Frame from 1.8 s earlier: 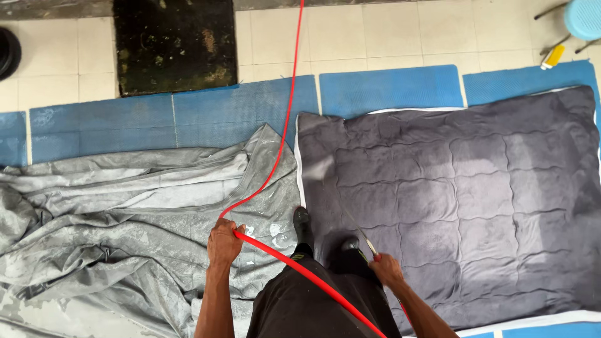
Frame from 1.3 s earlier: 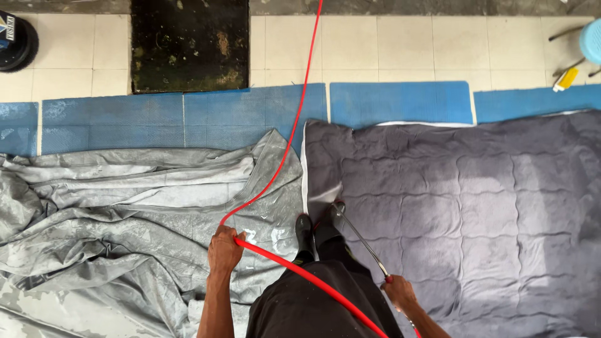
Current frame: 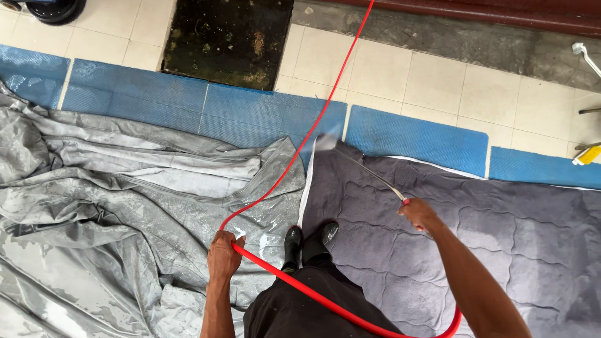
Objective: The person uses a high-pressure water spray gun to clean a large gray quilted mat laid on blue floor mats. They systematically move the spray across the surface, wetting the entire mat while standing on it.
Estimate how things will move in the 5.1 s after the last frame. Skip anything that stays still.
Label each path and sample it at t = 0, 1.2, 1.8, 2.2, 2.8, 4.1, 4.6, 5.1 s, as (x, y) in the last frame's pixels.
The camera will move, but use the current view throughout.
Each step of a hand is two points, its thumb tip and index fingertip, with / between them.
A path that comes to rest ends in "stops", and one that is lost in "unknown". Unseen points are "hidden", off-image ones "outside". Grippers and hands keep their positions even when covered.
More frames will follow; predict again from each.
high-pressure spray gun with metal wand: (391, 187) (426, 197) (418, 204) (408, 203) (389, 196) (408, 195) (416, 212) (439, 222)
red hose: (279, 274) (288, 271) (291, 275) (289, 278) (287, 277) (293, 279) (299, 282) (305, 283)
left hand: (244, 238)/(235, 244) (259, 236)/(249, 241) (263, 234)/(252, 239) (262, 235)/(251, 240) (261, 232)/(250, 238) (268, 237)/(256, 242) (276, 239)/(264, 244) (280, 242)/(269, 244)
right hand: (398, 211)/(404, 216) (442, 212)/(448, 223) (440, 224)/(443, 228) (421, 215)/(423, 218) (406, 209)/(410, 214) (420, 204)/(425, 205) (429, 223)/(433, 229) (448, 227)/(455, 233)

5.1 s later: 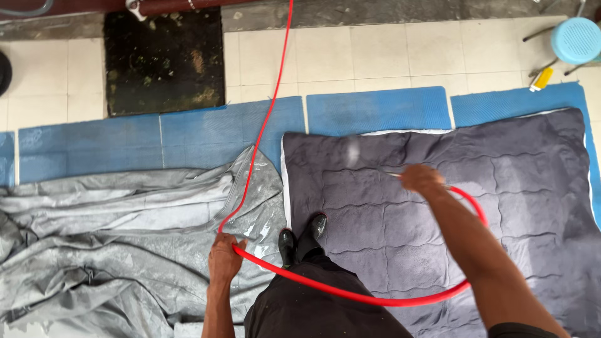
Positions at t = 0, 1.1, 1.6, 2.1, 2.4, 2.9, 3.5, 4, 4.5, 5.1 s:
high-pressure spray gun with metal wand: (394, 175) (368, 252) (351, 213) (391, 197) (376, 205) (372, 205) (387, 196) (447, 185) (441, 182) (425, 202)
red hose: (281, 272) (291, 254) (286, 204) (285, 140) (298, 105) (337, 109) (385, 96) (422, 103) (441, 86) (449, 93)
left hand: (246, 241)/(236, 247) (260, 216)/(246, 223) (266, 169)/(251, 172) (280, 110)/(263, 107) (303, 61)/(285, 56) (344, 84)/(333, 75) (405, 62)/(392, 53) (446, 76)/(434, 68) (460, 63)/(453, 50) (469, 73)/(464, 59)
right hand: (402, 177)/(412, 181) (376, 277)/(377, 277) (354, 238)/(356, 242) (375, 203)/(370, 205) (359, 207)/(353, 211) (354, 205)/(345, 214) (378, 193)/(372, 199) (423, 187)/(416, 195) (433, 176)/(421, 181) (413, 199)/(407, 204)

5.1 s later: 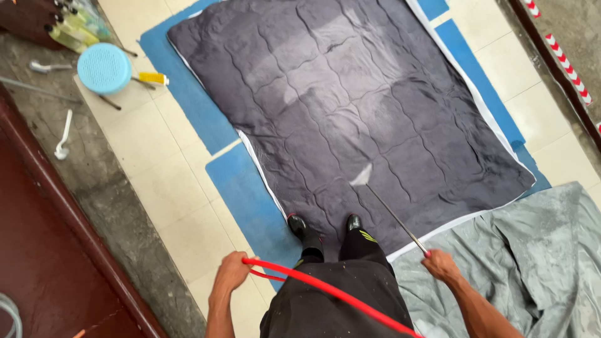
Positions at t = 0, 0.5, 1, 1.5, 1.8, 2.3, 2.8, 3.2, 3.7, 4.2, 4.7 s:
high-pressure spray gun with metal wand: (408, 232) (356, 153) (413, 193) (391, 152) (450, 180) (395, 137) (443, 134) (394, 113) (453, 81) (361, 82) (491, 61)
red hose: (291, 272) (287, 273) (319, 242) (325, 225) (339, 209) (317, 189) (312, 165) (310, 160) (329, 149) (320, 162) (363, 139)
left hand: (258, 258)/(245, 272) (252, 254)/(238, 269) (289, 227)/(277, 242) (291, 213)/(279, 226) (312, 190)/(298, 200) (288, 172)/(270, 178) (279, 150)/(267, 156) (280, 145)/(265, 153) (296, 139)/(283, 147) (286, 144)/(274, 154) (325, 135)/(315, 137)
right hand: (417, 255)/(421, 256) (373, 182)/(377, 184) (425, 217)/(430, 219) (410, 173)/(413, 178) (462, 201)/(463, 202) (415, 155)/(417, 158) (454, 143)/(457, 146) (412, 120)/(411, 124) (465, 86)/(472, 89) (389, 88)/(393, 89) (512, 66)/(514, 72)

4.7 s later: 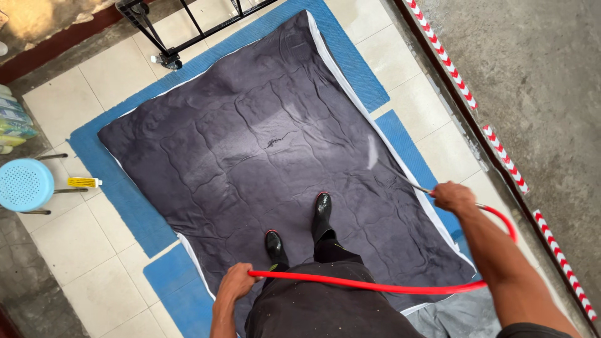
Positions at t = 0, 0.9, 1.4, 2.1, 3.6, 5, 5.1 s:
high-pressure spray gun with metal wand: (416, 186) (243, 208) (347, 167) (240, 183) (269, 164) (252, 150) (222, 169)
red hose: (300, 277) (253, 320) (263, 295) (248, 309) (248, 294) (224, 298) (221, 303)
left hand: (261, 277)/(251, 278) (213, 323)/outside (224, 305)/(214, 309) (207, 310)/(197, 322) (206, 300)/(201, 303) (183, 311)/(180, 312) (178, 313)/(174, 316)
right hand: (434, 196)/(437, 198) (267, 204)/(269, 202) (362, 169)/(374, 171) (260, 181)/(262, 180) (293, 163)/(293, 162) (264, 149)/(278, 150) (241, 166)/(248, 164)

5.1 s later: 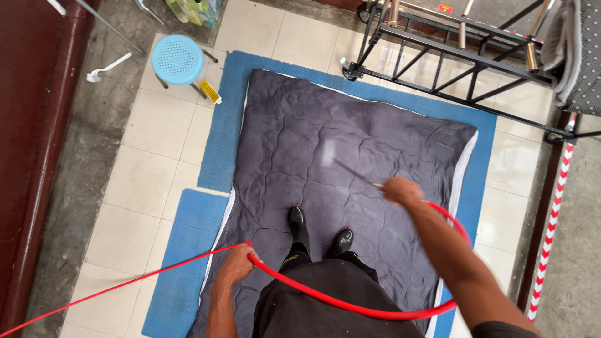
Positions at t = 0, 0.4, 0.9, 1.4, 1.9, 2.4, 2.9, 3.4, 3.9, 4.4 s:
high-pressure spray gun with metal wand: (364, 179) (346, 171) (337, 164) (358, 168) (452, 189) (476, 178) (381, 141) (424, 134) (495, 165) (499, 186)
red hose: (295, 284) (272, 286) (274, 284) (280, 276) (326, 258) (362, 252) (321, 243) (305, 221) (331, 224) (337, 225)
left hand: (260, 264)/(254, 263) (238, 263)/(231, 264) (242, 259)/(235, 260) (249, 253)/(241, 255) (293, 238)/(288, 236) (326, 231)/(322, 229) (281, 230)/(278, 229) (267, 203)/(264, 203) (297, 202)/(294, 200) (312, 197)/(304, 196)
right hand: (384, 191)/(387, 192) (356, 176)/(362, 177) (344, 169)/(350, 168) (376, 178)/(376, 178) (465, 197)/(472, 205) (498, 194)/(500, 197) (410, 155)/(405, 154) (443, 150)/(442, 149) (508, 179)/(513, 190) (507, 205)/(511, 215)

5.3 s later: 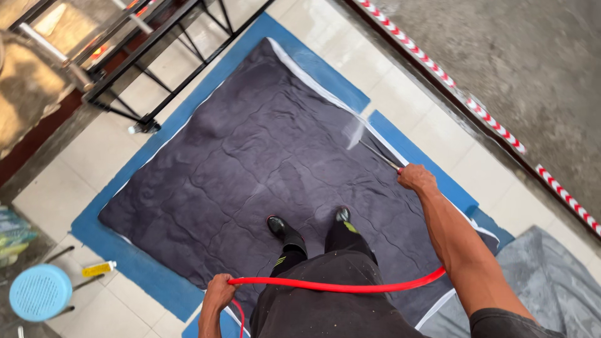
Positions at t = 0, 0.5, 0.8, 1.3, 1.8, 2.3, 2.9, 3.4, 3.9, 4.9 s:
high-pressure spray gun with metal wand: (388, 161) (452, 199) (510, 224) (505, 254) (381, 214) (432, 187) (422, 186) (423, 179) (447, 140) (469, 98)
red hose: (280, 282) (321, 282) (366, 285) (378, 310) (356, 313) (357, 303) (370, 285) (381, 241) (376, 249) (414, 225)
left hand: (241, 282)/(236, 285) (284, 274)/(278, 277) (332, 273)/(325, 276) (341, 298)/(334, 301) (319, 308)/(310, 318) (315, 310)/(311, 312) (332, 288)/(326, 298) (342, 231)/(335, 231) (338, 276)/(325, 270) (425, 216)/(453, 219)
right hand: (400, 173)/(409, 173) (465, 216)/(472, 219) (522, 240)/(527, 244) (521, 273)/(525, 270) (414, 222)/(414, 221) (452, 193)/(461, 194) (443, 189)/(450, 188) (456, 180)/(456, 179) (476, 139)/(477, 139) (503, 100)/(508, 93)

